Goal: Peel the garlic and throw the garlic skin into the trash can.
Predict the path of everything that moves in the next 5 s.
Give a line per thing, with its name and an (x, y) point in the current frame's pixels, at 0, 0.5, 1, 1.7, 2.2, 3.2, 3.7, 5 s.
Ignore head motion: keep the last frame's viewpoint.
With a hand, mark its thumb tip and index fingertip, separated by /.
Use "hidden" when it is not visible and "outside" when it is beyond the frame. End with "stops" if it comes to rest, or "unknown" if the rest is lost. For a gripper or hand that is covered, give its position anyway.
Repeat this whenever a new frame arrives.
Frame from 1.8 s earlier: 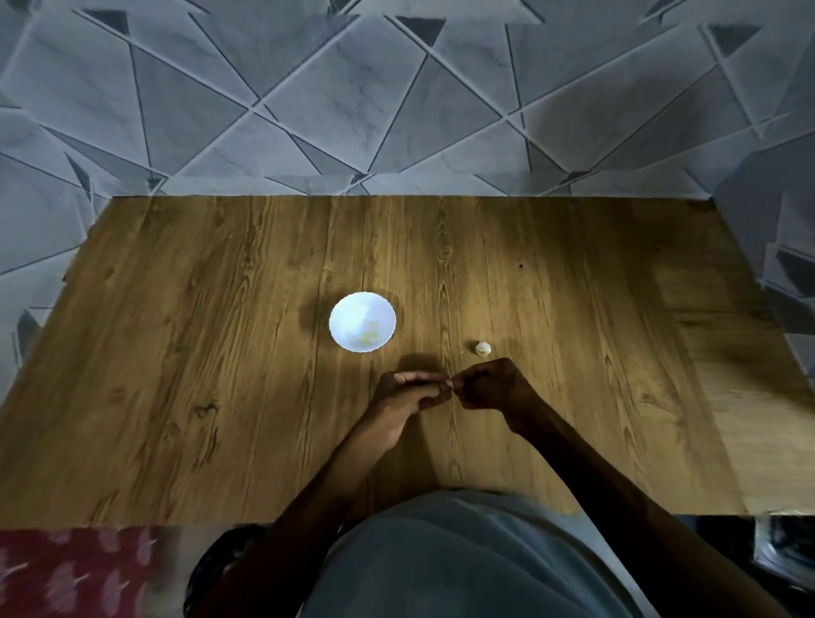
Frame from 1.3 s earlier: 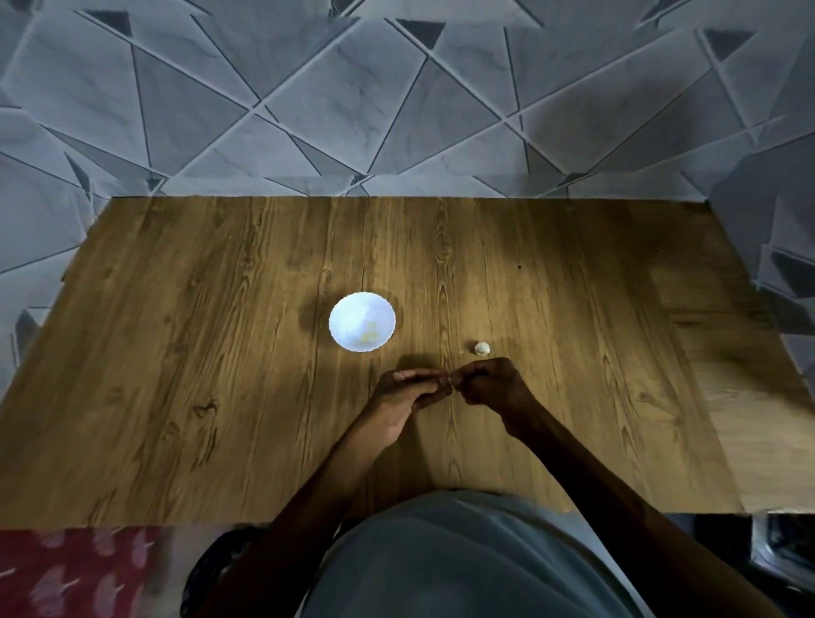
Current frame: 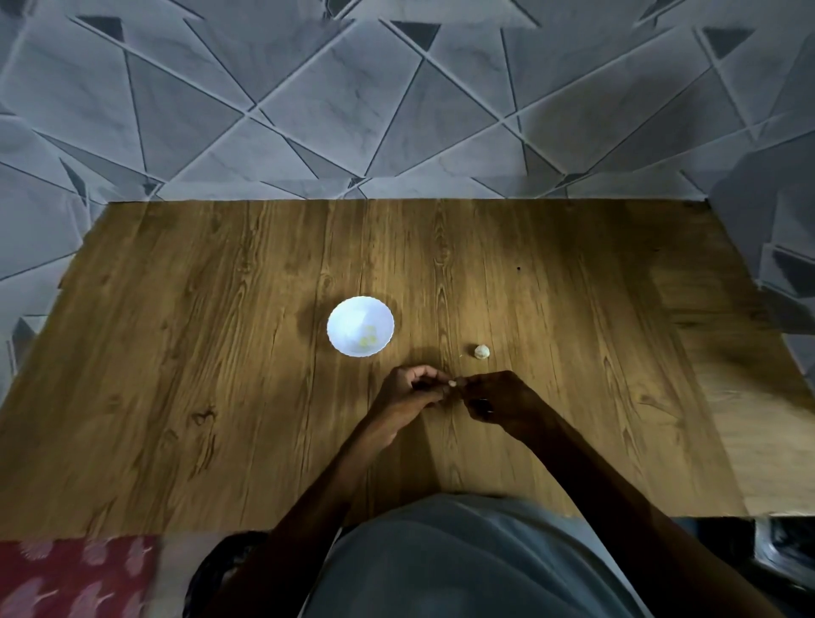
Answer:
small garlic clove: (452, 384) (451, 385) (451, 390) (454, 385) (451, 384) (454, 388) (458, 381) (417, 375)
left hand: (446, 391)/(450, 383) (446, 386)/(448, 379) (448, 389)/(453, 389) (449, 399)/(445, 397) (449, 389)/(448, 382) (452, 389)/(447, 388) (437, 408)/(433, 404) (404, 386)/(412, 379)
right hand: (461, 390)/(456, 390) (463, 385)/(457, 384) (465, 382)/(460, 382) (464, 384)/(462, 387) (460, 383)/(457, 389) (465, 386)/(457, 385) (466, 383)/(456, 380) (423, 377)/(422, 374)

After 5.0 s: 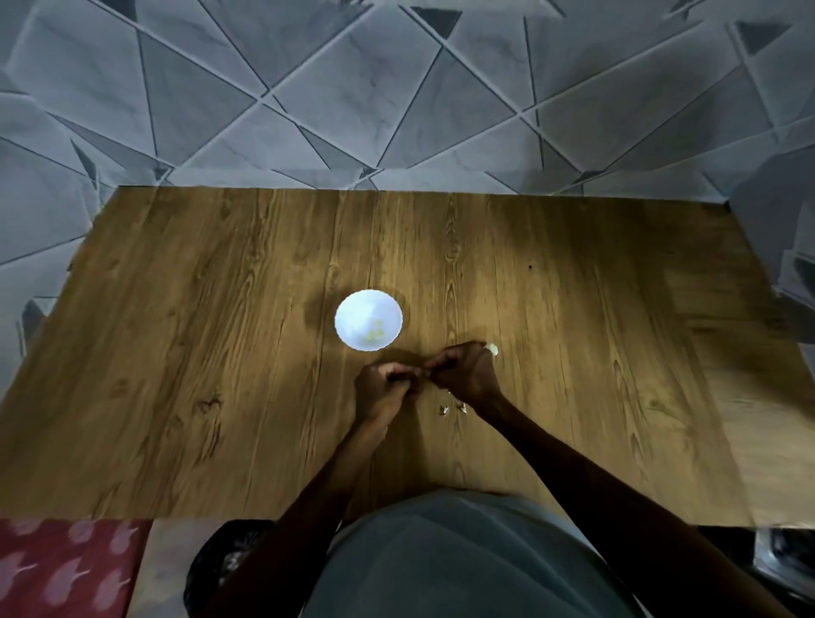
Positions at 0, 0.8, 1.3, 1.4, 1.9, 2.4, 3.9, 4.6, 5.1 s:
bunch of garlic skins: (453, 409) (444, 403) (439, 399) (438, 398) (398, 403) (390, 400) (378, 411) (380, 415) (389, 425)
left hand: (411, 381)/(419, 375) (400, 389)/(409, 381) (404, 381)/(422, 378) (407, 375)/(424, 374) (395, 380)/(405, 379) (387, 380)/(398, 379) (382, 390)/(391, 391) (382, 396)/(394, 398) (405, 420)/(415, 411)
right hand: (430, 374)/(429, 370) (451, 420)/(444, 406) (447, 401)/(447, 412) (442, 400)/(428, 403) (472, 365)/(461, 362) (452, 403)/(453, 403) (459, 433)/(450, 416) (463, 409)/(457, 410) (414, 437)/(404, 438)

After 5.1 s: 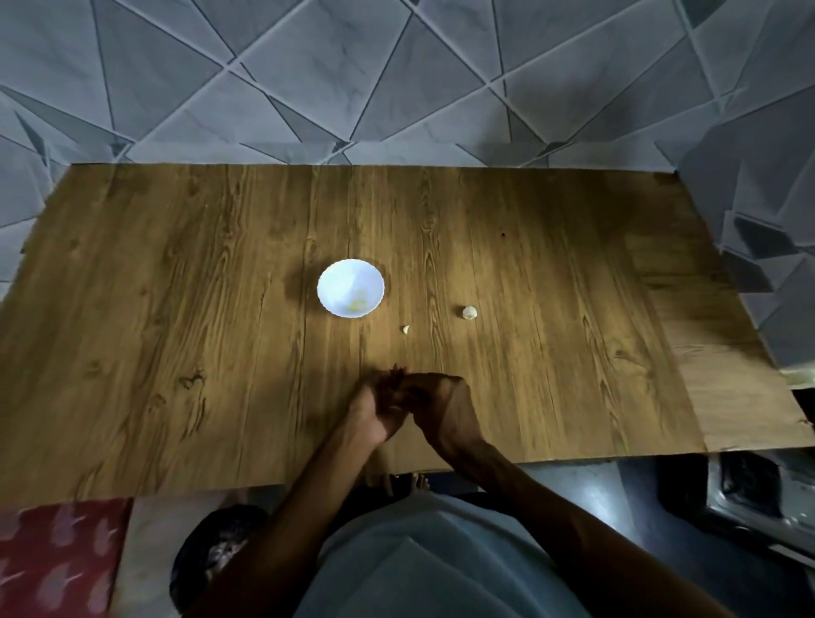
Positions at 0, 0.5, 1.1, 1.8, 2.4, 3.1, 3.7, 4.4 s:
bunch of garlic skins: (379, 387) (385, 393) (369, 399) (381, 391) (382, 400) (375, 404) (365, 403) (366, 404)
left hand: (392, 380)/(402, 370) (383, 375)/(394, 372) (367, 379)/(377, 376) (379, 374)/(388, 370) (378, 380)/(388, 375) (376, 388)/(388, 384) (362, 389)/(372, 383) (360, 393)/(368, 388)
right hand: (404, 392)/(393, 394) (462, 377)/(449, 364) (438, 388)/(439, 392) (416, 387)/(418, 392) (464, 385)/(449, 375) (444, 385)/(445, 386) (433, 385)/(428, 382) (407, 392)/(403, 397)

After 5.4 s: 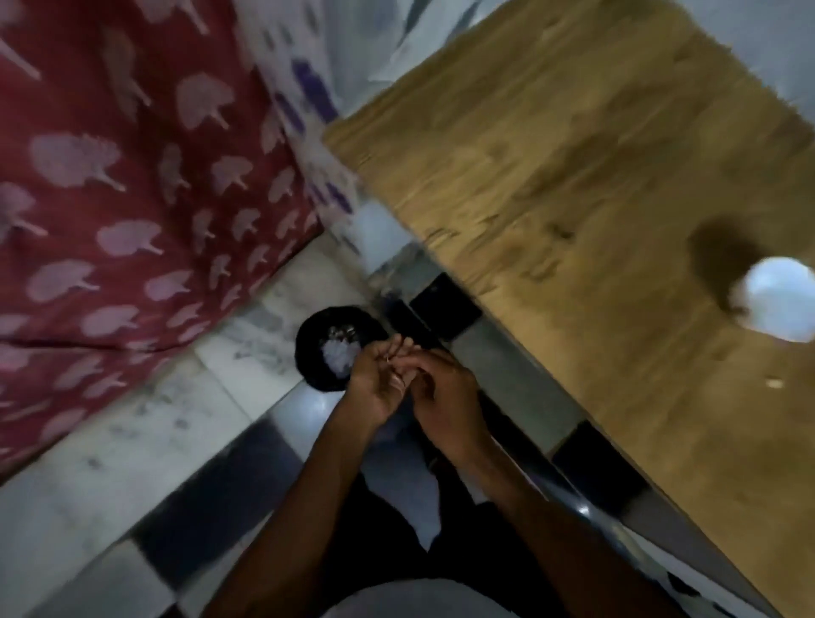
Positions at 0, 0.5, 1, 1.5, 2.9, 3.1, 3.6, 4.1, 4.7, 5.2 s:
bunch of garlic skins: (390, 362) (339, 336) (339, 336) (339, 336) hidden hidden hidden hidden hidden hidden

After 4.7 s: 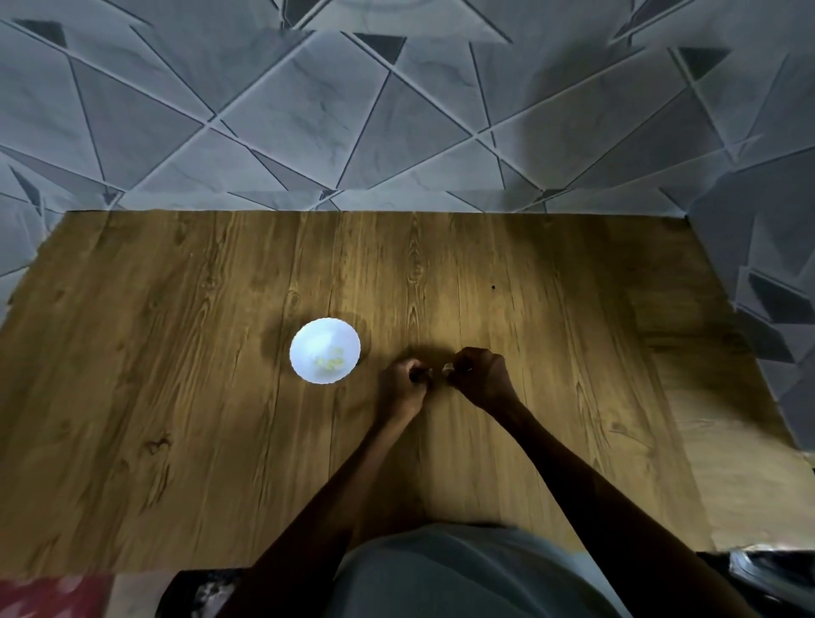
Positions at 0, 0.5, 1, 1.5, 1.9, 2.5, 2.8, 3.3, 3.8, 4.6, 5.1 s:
small garlic clove: (429, 372) (433, 394) (430, 401) (427, 408) (424, 413) (432, 410) (437, 412) (428, 424) (424, 416) (399, 412) (387, 412)
left hand: (427, 374)/(424, 364) (429, 394)/(435, 391) (409, 413)/(407, 393) (404, 417)/(399, 382) (420, 417)/(424, 410) (423, 414)/(428, 408) (434, 414)/(434, 413) (418, 428)/(428, 425) (410, 421)/(416, 417) (392, 422)/(398, 417) (380, 418)/(381, 417)
right hand: (448, 368)/(451, 367) (439, 392)/(435, 382) (454, 411)/(447, 413) (454, 414)/(448, 402) (448, 408)/(447, 409) (442, 404)/(439, 396) (447, 407)/(443, 409) (440, 423)/(430, 420) (432, 414)/(436, 402) (410, 418)/(407, 405) (401, 418)/(395, 415)

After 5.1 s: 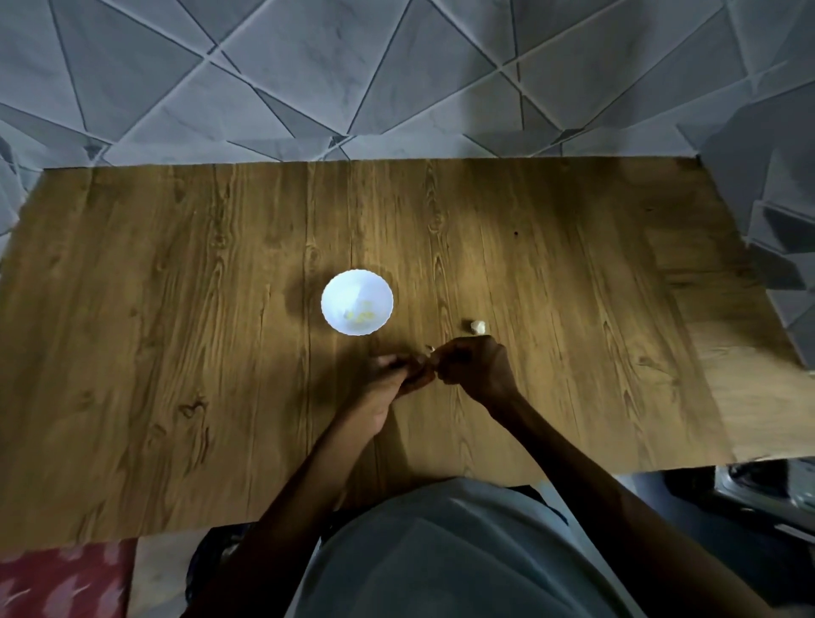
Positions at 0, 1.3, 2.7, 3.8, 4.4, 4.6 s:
small garlic clove: (429, 358) (444, 354) (453, 353) (451, 353) (432, 349) (431, 347)
left hand: (422, 364)/(424, 363) (440, 362)/(441, 354) (453, 355)/(449, 350) (447, 357)/(448, 347) (430, 347)/(437, 349) (428, 346)/(433, 346)
right hand: (443, 363)/(437, 360) (457, 357)/(452, 350) (460, 348)/(454, 342) (455, 352)/(458, 341) (469, 367)/(466, 363) (475, 363)/(469, 368)

